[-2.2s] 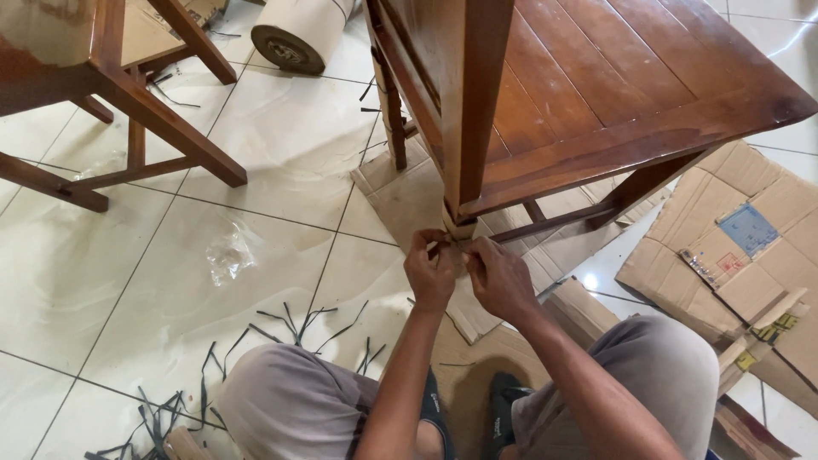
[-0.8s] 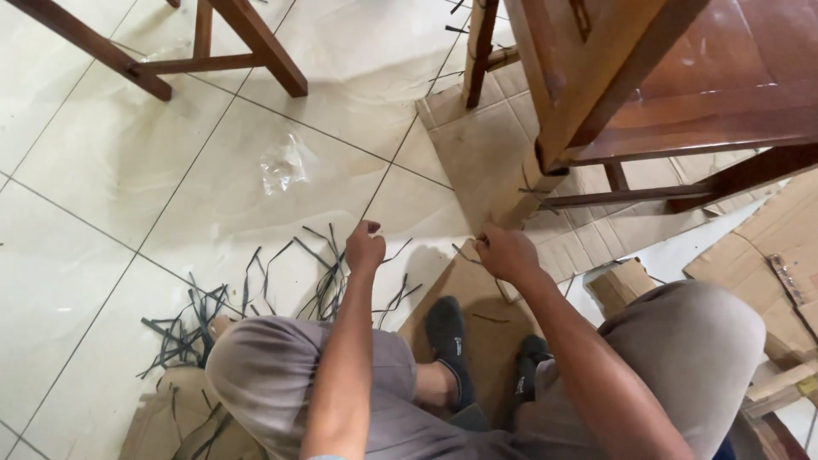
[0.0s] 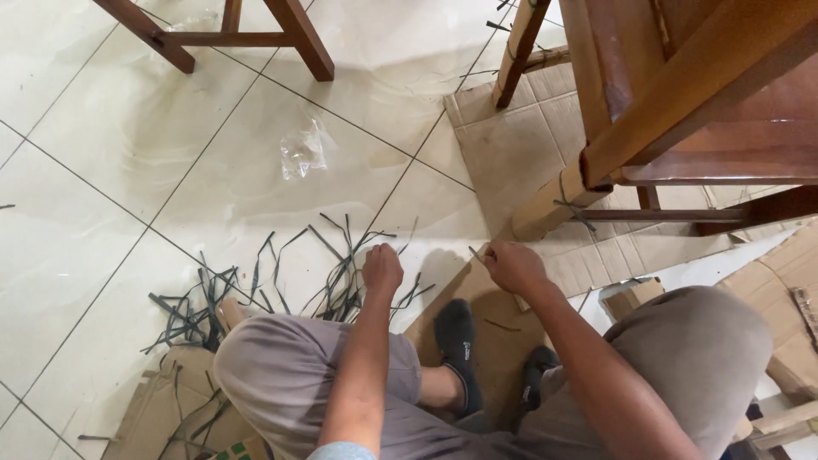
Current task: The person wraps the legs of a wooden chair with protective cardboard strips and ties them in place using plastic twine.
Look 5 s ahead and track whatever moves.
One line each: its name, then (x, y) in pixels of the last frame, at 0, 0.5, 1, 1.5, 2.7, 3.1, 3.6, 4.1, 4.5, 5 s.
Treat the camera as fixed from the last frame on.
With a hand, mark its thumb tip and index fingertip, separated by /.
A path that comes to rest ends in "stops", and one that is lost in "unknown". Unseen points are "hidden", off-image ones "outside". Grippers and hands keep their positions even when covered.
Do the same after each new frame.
dark plastic twine piece: (397, 252) (432, 218) (464, 228) (506, 241) (563, 218) (554, 219) (550, 220) (542, 214) (540, 212) (536, 210)
left hand: (392, 259)/(389, 256) (429, 211)/(426, 210) (462, 223)/(457, 218) (495, 230)/(492, 223) (570, 213)/(544, 183) (567, 215)/(542, 181) (543, 206)/(548, 176) (550, 169)/(546, 190) (549, 175)/(546, 190) (529, 187)/(526, 196)
right hand: (490, 260)/(493, 260) (470, 242)/(467, 236) (482, 245)/(484, 251) (540, 254)/(543, 255) (579, 219)/(580, 201) (564, 218)/(565, 205) (542, 218)/(557, 199) (539, 212)/(548, 207) stops

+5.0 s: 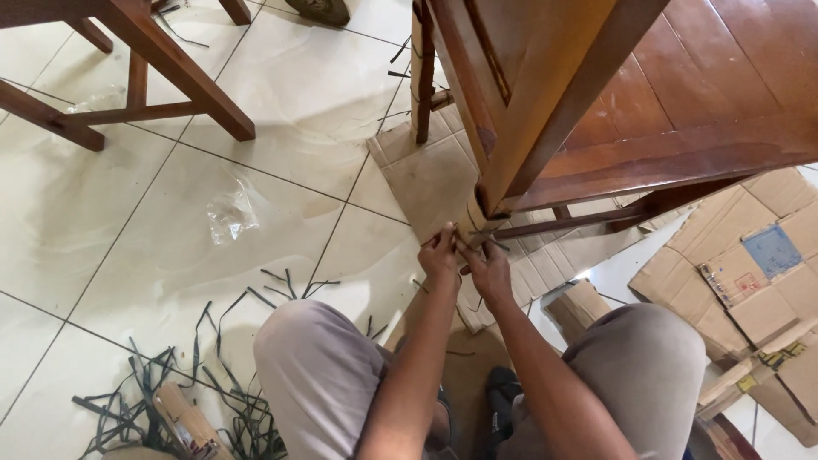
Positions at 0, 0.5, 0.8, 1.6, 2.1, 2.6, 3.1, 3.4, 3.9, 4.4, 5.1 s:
dark plastic twine piece: (459, 243) (466, 254) (469, 255) (458, 257) (456, 260) (450, 268) (459, 275) (462, 272) (472, 271) (470, 268) (461, 273)
left hand: (449, 223)/(449, 231) (462, 256)/(464, 249) (463, 258)/(463, 253) (465, 263)/(464, 258) (460, 265)/(458, 263) (461, 264)/(460, 266) (464, 269)/(459, 273) stops
right hand: (460, 246)/(471, 237) (464, 252)/(479, 239) (477, 262)/(482, 248) (460, 270)/(463, 270) (459, 273)/(459, 272) (458, 286)/(453, 287) (458, 303)/(457, 304) (471, 281)/(465, 282) (483, 261)/(484, 257) (479, 270)/(477, 263) (457, 302)/(457, 297)

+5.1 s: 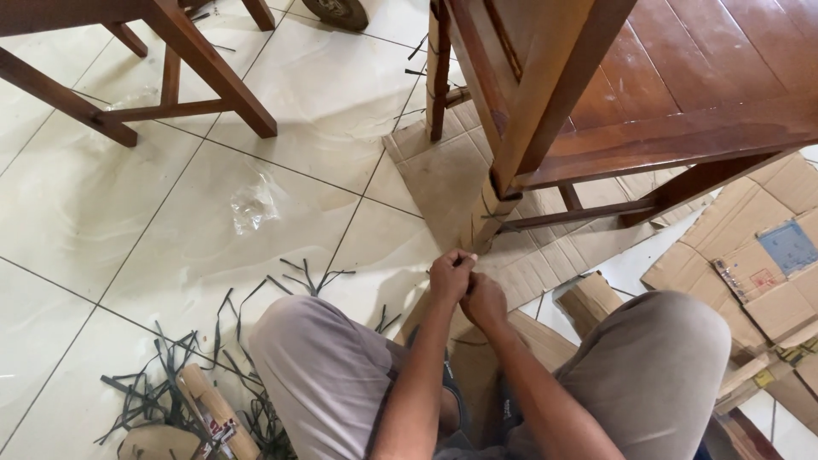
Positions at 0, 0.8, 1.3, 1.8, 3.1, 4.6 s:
right hand: (467, 291)/(468, 286) (476, 255)/(480, 253) (478, 267)/(479, 271) (478, 274)/(479, 271) (479, 256)/(477, 252) (473, 255)/(473, 257)

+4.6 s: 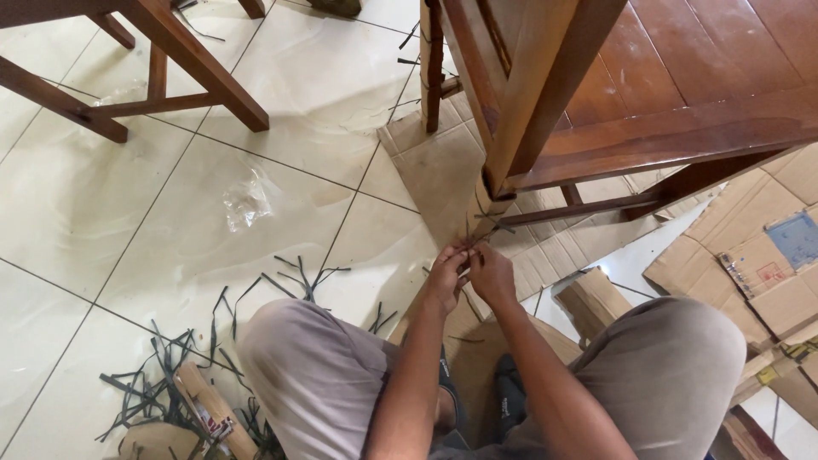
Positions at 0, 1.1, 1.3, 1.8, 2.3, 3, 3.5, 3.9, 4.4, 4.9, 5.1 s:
left hand: (467, 253)/(467, 248) (462, 245)/(456, 244) (458, 243)/(455, 241) (442, 214)/(441, 217) (450, 208)/(448, 208) (436, 231)/(434, 232) (459, 238)/(452, 237) (478, 244)/(471, 242) (477, 245)/(473, 248) (461, 231)/(461, 232) (462, 227)/(460, 231)
right hand: (473, 254)/(473, 256) (475, 257)/(476, 258) (473, 255)/(474, 257) (486, 250)/(484, 244) (488, 252)/(482, 245) (488, 255)/(481, 249) (484, 258)/(479, 251) (479, 263)/(477, 258) (479, 266)/(476, 262) (490, 263)/(484, 254) (489, 261)/(483, 253)

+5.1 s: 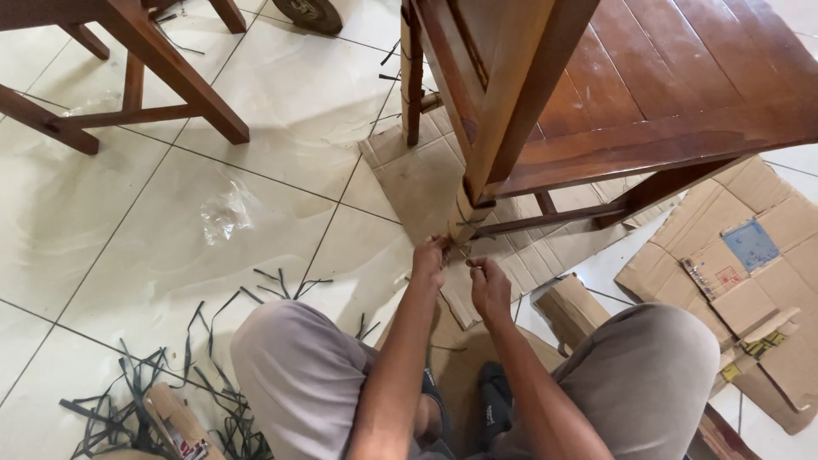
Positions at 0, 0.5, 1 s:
left hand: (446, 235)/(445, 238) (457, 249)/(457, 251) (459, 260)/(459, 258)
right hand: (473, 268)/(468, 260) (459, 278)/(456, 274) (461, 252)/(465, 249)

